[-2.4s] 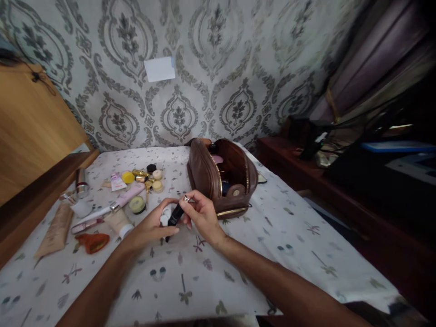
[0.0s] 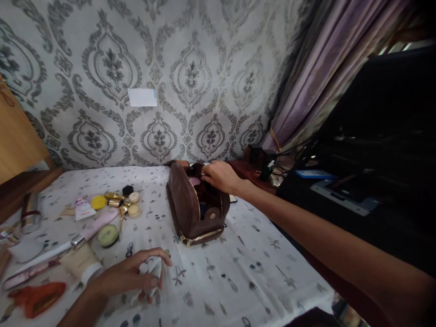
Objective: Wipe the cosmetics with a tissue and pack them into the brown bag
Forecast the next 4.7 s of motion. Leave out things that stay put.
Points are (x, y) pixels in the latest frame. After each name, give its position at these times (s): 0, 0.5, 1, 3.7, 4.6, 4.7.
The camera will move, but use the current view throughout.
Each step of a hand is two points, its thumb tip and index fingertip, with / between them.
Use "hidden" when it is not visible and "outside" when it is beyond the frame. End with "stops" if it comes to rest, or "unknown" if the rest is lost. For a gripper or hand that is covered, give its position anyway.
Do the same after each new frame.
crumpled white tissue: (151, 272) (151, 274) (151, 273) (140, 263) (74, 218) (76, 218)
left hand: (159, 281)/(170, 267) (159, 284)/(169, 266) (155, 281)/(166, 265) (151, 268)/(161, 255) (85, 219)/(84, 211) (86, 221)/(85, 213)
right hand: (203, 177)/(206, 176) (195, 180)/(197, 177) unknown

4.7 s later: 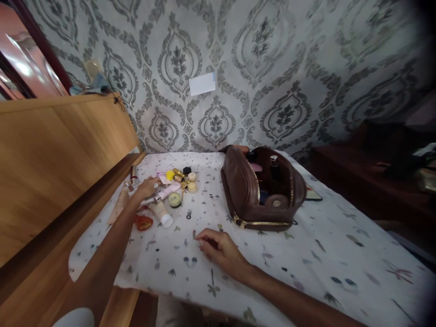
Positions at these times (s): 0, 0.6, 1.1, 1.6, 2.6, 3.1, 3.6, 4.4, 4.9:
crumpled white tissue: (156, 185) (151, 199) (150, 193) (165, 199) (203, 216) (214, 223) (210, 221) stops
slim white tube with black cap: hidden hidden (149, 183) (207, 211) (208, 208) (221, 223) (222, 222) (220, 224) (217, 227)
left hand: (161, 188)/(160, 183) (153, 204)/(151, 200) (155, 185)/(154, 184) unknown
right hand: (197, 242)/(196, 244) (198, 242)/(195, 244) (199, 239)/(197, 241) (208, 227)/(204, 231) (222, 213)/(222, 219) (221, 215)/(222, 221) (225, 213)/(225, 218) (224, 215)/(224, 218) (222, 217)/(224, 221)

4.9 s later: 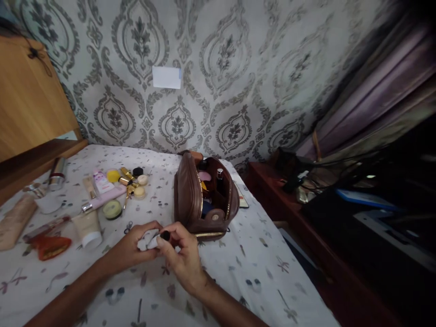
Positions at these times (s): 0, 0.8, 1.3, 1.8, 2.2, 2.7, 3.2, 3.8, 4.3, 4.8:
crumpled white tissue: (146, 241) (154, 246) (173, 254) (172, 257) (171, 257) (171, 258) (171, 258) (170, 258) (165, 253) (114, 185)
slim white tube with black cap: (157, 240) (210, 199) (227, 181) (224, 189) stops
left hand: (162, 250)/(161, 242) (168, 254)/(165, 247) (176, 264)/(181, 259) (174, 267)/(181, 259) (173, 268)/(181, 260) (173, 268)/(179, 261) (172, 269)/(179, 263) (172, 270)/(179, 263) (171, 265)/(178, 259) (119, 188)/(120, 188)
right hand: (158, 237)/(161, 239) (223, 191)/(222, 195) (227, 170)/(230, 171) (219, 179)/(218, 177) (221, 183)/(217, 181) (222, 182)/(215, 178) (224, 181)/(221, 186) (225, 180)/(221, 184) (199, 210)/(192, 207) (141, 230)/(142, 229)

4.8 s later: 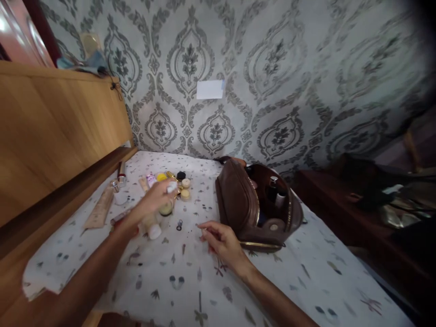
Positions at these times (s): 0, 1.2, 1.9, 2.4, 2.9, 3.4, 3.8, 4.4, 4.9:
crumpled white tissue: (172, 187) (185, 200) (183, 207) (168, 197) (194, 233) (183, 216) (183, 218) (190, 225) (195, 231)
slim beige tube with gold cap: (144, 184) (195, 199) (193, 226) (188, 219) (204, 238) (199, 229) (225, 207) (268, 169) (270, 178)
left hand: (176, 190)/(176, 190) (197, 205)/(192, 195) (196, 200)/(190, 204) (179, 191)/(176, 192) (200, 231)/(200, 227) (193, 214)/(190, 222) (192, 211)/(191, 223) (200, 224)/(199, 228) (204, 228)/(203, 230)
right hand: (199, 230)/(197, 230) (201, 228)/(192, 222) (193, 240)/(193, 239) (195, 238)/(193, 237) (198, 238)/(199, 238) (207, 236)/(205, 226) (247, 200)/(243, 198) (273, 150)/(273, 145) (266, 167)/(268, 165)

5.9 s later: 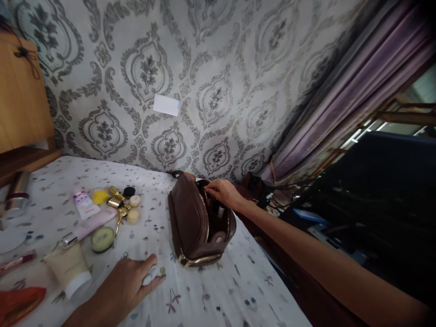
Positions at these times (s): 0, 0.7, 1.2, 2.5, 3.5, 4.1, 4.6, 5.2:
crumpled white tissue: (151, 274) (151, 275) (151, 276) (141, 262) (124, 248) (133, 244) hidden hidden
left hand: (159, 274)/(156, 268) (158, 273)/(154, 272) (158, 275)/(154, 273) (156, 260)/(152, 256) (136, 244)/(133, 244) (140, 236)/(142, 236) (72, 199)/(75, 203) (75, 236)/(73, 230)
right hand: (206, 189)/(206, 195) (215, 185)/(212, 190) (213, 188)/(210, 191) (135, 314)/(147, 311) (125, 274)/(120, 256) (139, 264)/(127, 266) (128, 261)/(119, 262) (121, 270)/(116, 275)

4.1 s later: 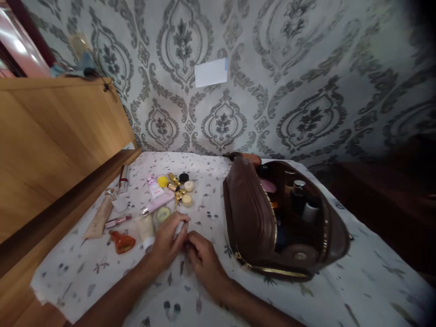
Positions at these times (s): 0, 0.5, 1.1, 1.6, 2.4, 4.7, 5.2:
crumpled white tissue: (179, 229) hidden hidden (125, 210) hidden hidden hidden
pink tube with silver cap: (160, 202) (160, 202) (158, 201) (152, 203) (179, 236) hidden hidden
left hand: (184, 223)/(188, 223) (133, 186)/(138, 189) (144, 212)/(144, 207) (131, 207)/(137, 207) (145, 247)/(154, 244) unknown
right hand: (188, 248)/(177, 246) (178, 242)/(173, 240) (172, 248)/(170, 250) (170, 245)/(170, 241) (174, 243)/(174, 239) (227, 275)/(217, 252) unknown

